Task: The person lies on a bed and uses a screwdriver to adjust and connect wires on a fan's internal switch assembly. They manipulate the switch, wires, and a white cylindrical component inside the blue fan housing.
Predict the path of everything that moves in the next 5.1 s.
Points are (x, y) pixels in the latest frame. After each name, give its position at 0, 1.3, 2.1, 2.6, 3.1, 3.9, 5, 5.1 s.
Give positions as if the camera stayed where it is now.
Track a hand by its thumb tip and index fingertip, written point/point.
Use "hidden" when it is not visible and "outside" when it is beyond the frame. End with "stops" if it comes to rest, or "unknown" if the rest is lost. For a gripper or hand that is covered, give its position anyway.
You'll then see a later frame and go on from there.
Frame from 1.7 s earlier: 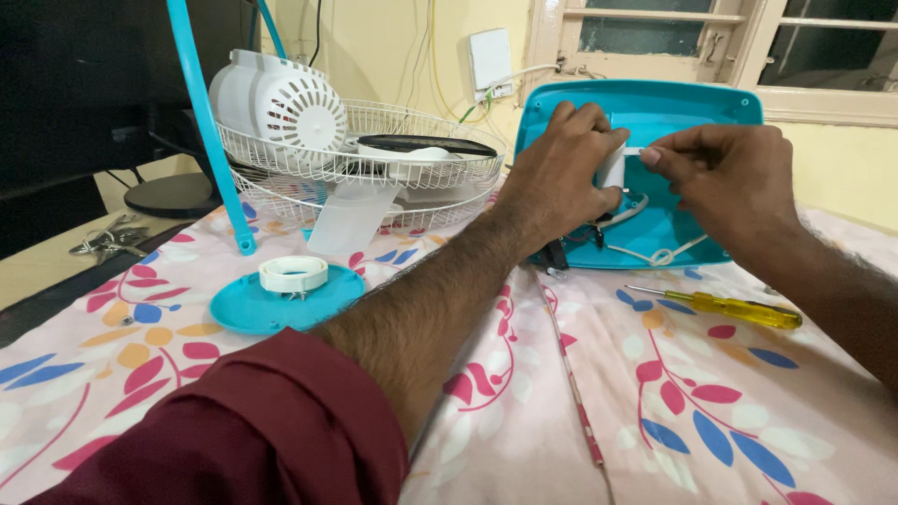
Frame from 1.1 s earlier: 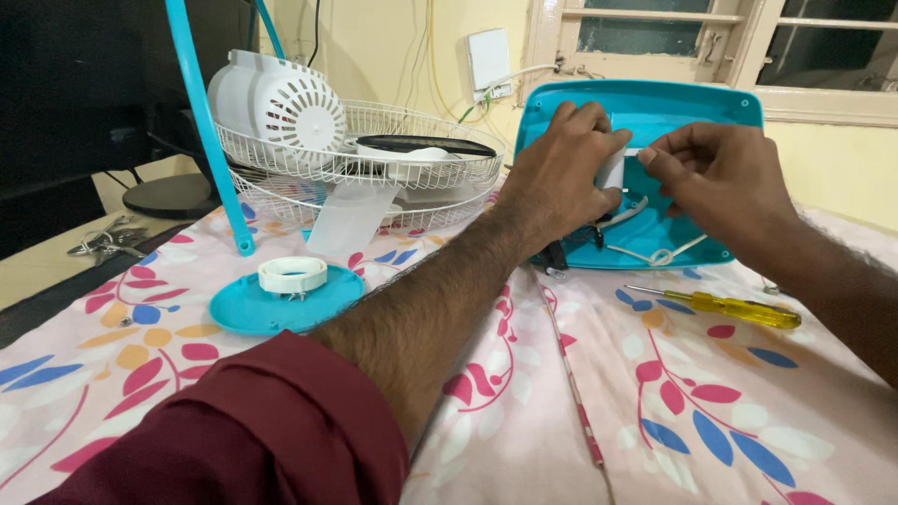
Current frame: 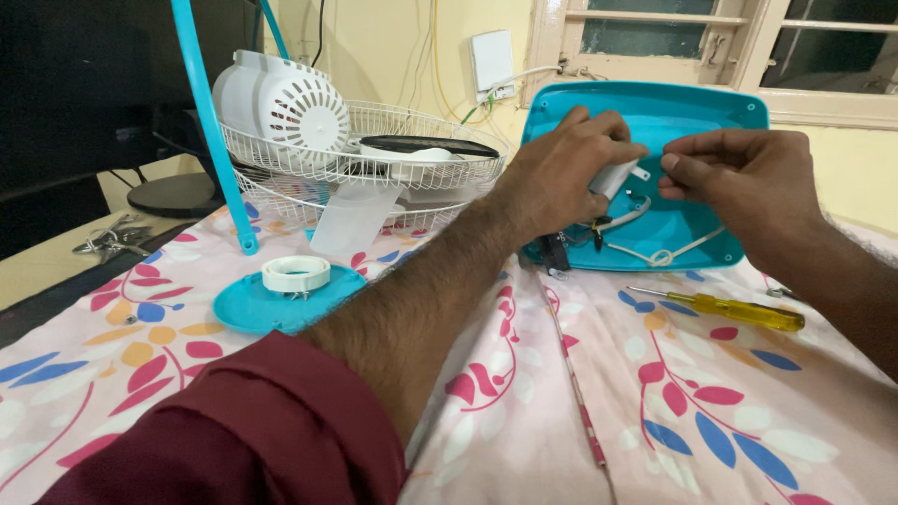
white cylindrical capacitor: (613, 177) (609, 194) (606, 175) (603, 161) (610, 158) (623, 165) stops
left hand: (595, 207)/(643, 151) (582, 208)/(647, 178) (592, 193)/(640, 149) (593, 188)/(617, 128) (601, 188)/(618, 130) (610, 194)/(629, 130) (619, 195)/(635, 134) (619, 195)/(637, 134)
right hand: (674, 165)/(674, 154) (663, 202)/(662, 188) (667, 197)/(674, 172) (671, 183)/(667, 166) (664, 172)/(676, 144) (664, 169)/(679, 139) (675, 161)/(688, 138) (674, 157)/(677, 147)

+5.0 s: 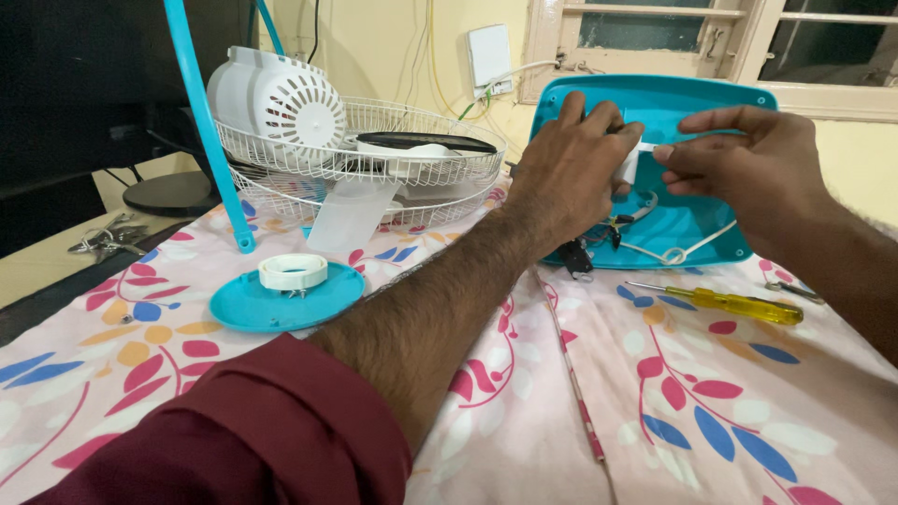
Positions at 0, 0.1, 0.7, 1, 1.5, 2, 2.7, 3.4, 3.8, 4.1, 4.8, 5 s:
yellow-handled screwdriver: (724, 302) (724, 302) (724, 302) (724, 302) (724, 302) (724, 302) (724, 302) (724, 302) (774, 142) (757, 148) stops
right hand: (674, 156)/(687, 133) (673, 152)/(676, 142) (665, 153)/(677, 148) (662, 149)/(675, 148) (657, 139)/(660, 192) (664, 152)/(680, 153) (660, 150)/(672, 162) (707, 308)/(710, 292) (730, 156)/(748, 147) (721, 154)/(730, 152) (720, 155)/(732, 157) (719, 153)/(730, 166)

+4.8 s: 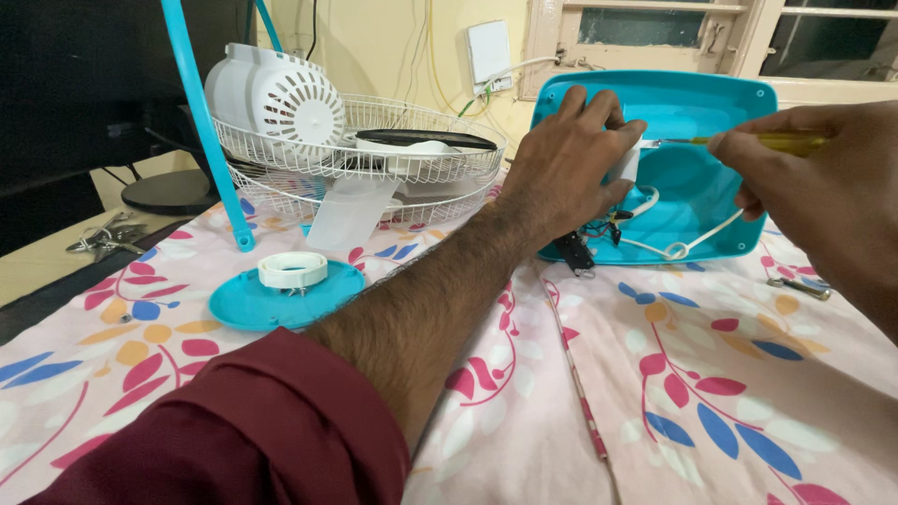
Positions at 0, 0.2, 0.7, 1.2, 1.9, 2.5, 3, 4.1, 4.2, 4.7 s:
yellow-handled screwdriver: (758, 142) (758, 141) (749, 144) (740, 138) (720, 153) (750, 132) (758, 147) (748, 151) (748, 148) (745, 138)
left hand: (621, 195)/(635, 126) (622, 195)/(636, 127) (626, 194)/(642, 123) (628, 192)/(637, 127) (627, 190)/(631, 125) (626, 190)/(630, 127) (627, 194)/(605, 110) (561, 162)/(590, 101) stops
right hand: (722, 148)/(734, 150) (722, 146)/(733, 160) (710, 145)/(730, 156) (709, 142)/(748, 176) (712, 137)/(729, 138) (719, 120)/(746, 119) (739, 144)/(755, 147) (735, 136)/(743, 162) (736, 135)/(743, 162) (731, 133)/(743, 135)

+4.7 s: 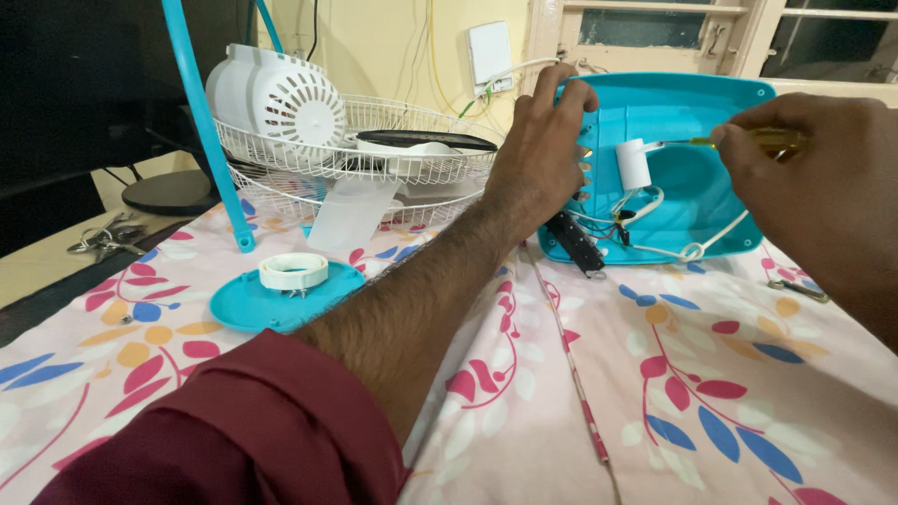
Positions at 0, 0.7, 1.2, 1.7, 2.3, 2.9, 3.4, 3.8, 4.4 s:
yellow-handled screwdriver: (744, 142) (733, 137) (769, 162) (731, 170) (727, 167) (726, 159) (727, 151) (730, 151) (723, 163)
left hand: (565, 164)/(591, 104) (565, 164)/(590, 90) (550, 132)/(531, 112) (582, 168)/(565, 152) (595, 163)/(569, 135) (600, 168)/(572, 141) (600, 173)/(571, 133) (599, 173)/(562, 138) (594, 170)/(562, 144)
right hand: (729, 136)/(741, 138) (699, 140)/(738, 156) (745, 160)/(772, 169) (707, 171)/(725, 176) (708, 165)/(733, 173) (698, 157)/(737, 177) (700, 156)/(729, 183) (707, 158)/(738, 157) (692, 170)/(746, 181)

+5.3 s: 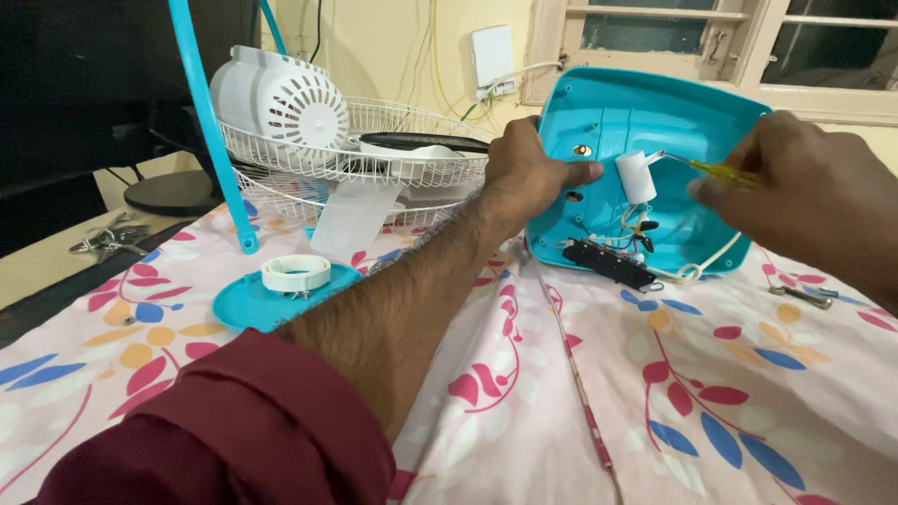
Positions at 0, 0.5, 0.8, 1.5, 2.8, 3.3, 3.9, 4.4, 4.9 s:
yellow-handled screwdriver: (723, 173) (720, 164) (731, 165) (723, 154) (719, 154) (708, 156) (708, 163) (717, 162) (710, 156)
right hand: (699, 183)/(751, 184) (722, 158)/(749, 195) (702, 173)/(768, 175) (711, 137)/(751, 169) (722, 168)/(750, 168) (704, 151)/(752, 196) (699, 166)/(749, 206) (695, 160)/(734, 197) (712, 162)/(724, 160)

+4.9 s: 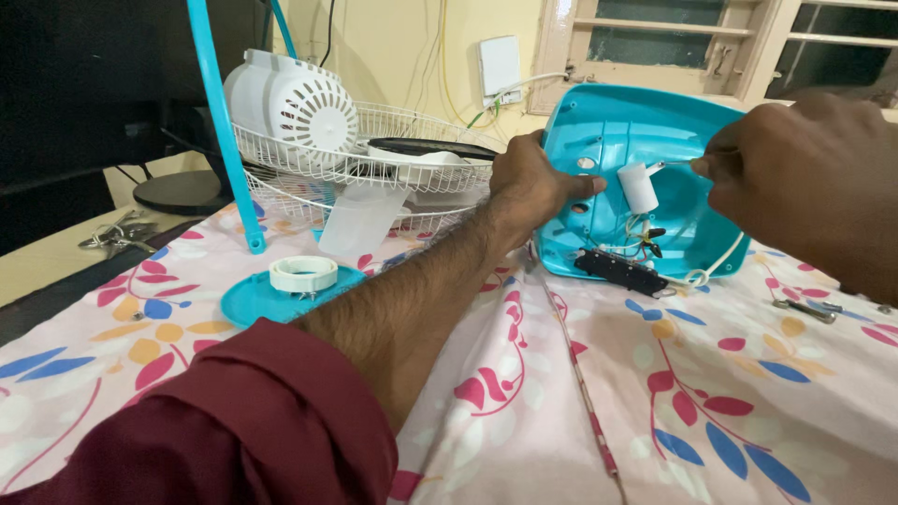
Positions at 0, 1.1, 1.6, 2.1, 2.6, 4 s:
white cylindrical capacitor: (637, 188) (637, 188) (637, 188) (637, 188) (637, 188) (622, 174)
yellow-handled screwdriver: (716, 166) (720, 169) (710, 164) (712, 175) (687, 193) (700, 174)
left hand: (603, 191)/(570, 156) (603, 189)/(569, 158) (605, 191)/(572, 157) (600, 189)/(566, 163) (574, 177)/(531, 134) (606, 201)/(606, 152)
right hand: (718, 172)/(729, 170) (700, 176)/(725, 169) (712, 172)/(733, 189) (713, 155)/(707, 197) (650, 206)/(658, 203) (675, 184)/(684, 178)

